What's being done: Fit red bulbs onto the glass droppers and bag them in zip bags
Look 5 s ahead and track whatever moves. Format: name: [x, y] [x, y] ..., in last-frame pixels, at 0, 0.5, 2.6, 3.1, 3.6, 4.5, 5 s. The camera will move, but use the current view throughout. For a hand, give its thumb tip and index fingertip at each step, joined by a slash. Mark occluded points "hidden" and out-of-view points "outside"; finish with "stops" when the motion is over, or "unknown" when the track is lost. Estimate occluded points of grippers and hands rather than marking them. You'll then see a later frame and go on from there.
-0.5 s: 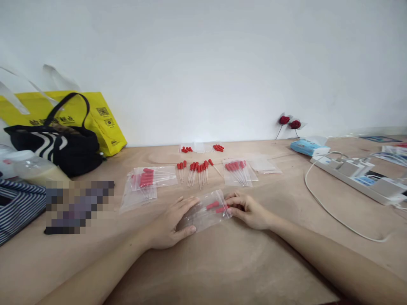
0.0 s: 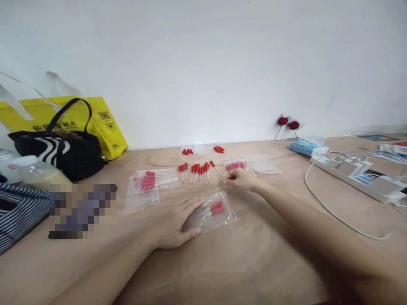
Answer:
glass dropper with red bulb: [217, 169] [218, 162] [211, 212] stops
glass dropper with red bulb: [208, 172] [208, 172] hidden [239, 181] [224, 193] [209, 205] [207, 203]
right hand: [225, 184]/[225, 186] [215, 162]/[216, 158] unknown

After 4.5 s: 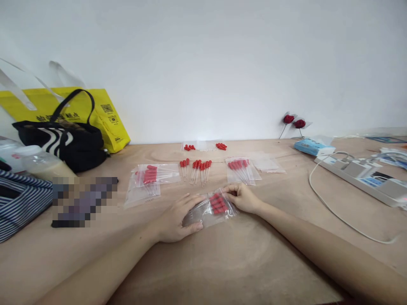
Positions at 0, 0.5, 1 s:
glass dropper with red bulb: [208, 169] [209, 169] [218, 168]
right hand: [222, 195]/[220, 198] [212, 163]/[212, 164] [222, 154]/[223, 159]

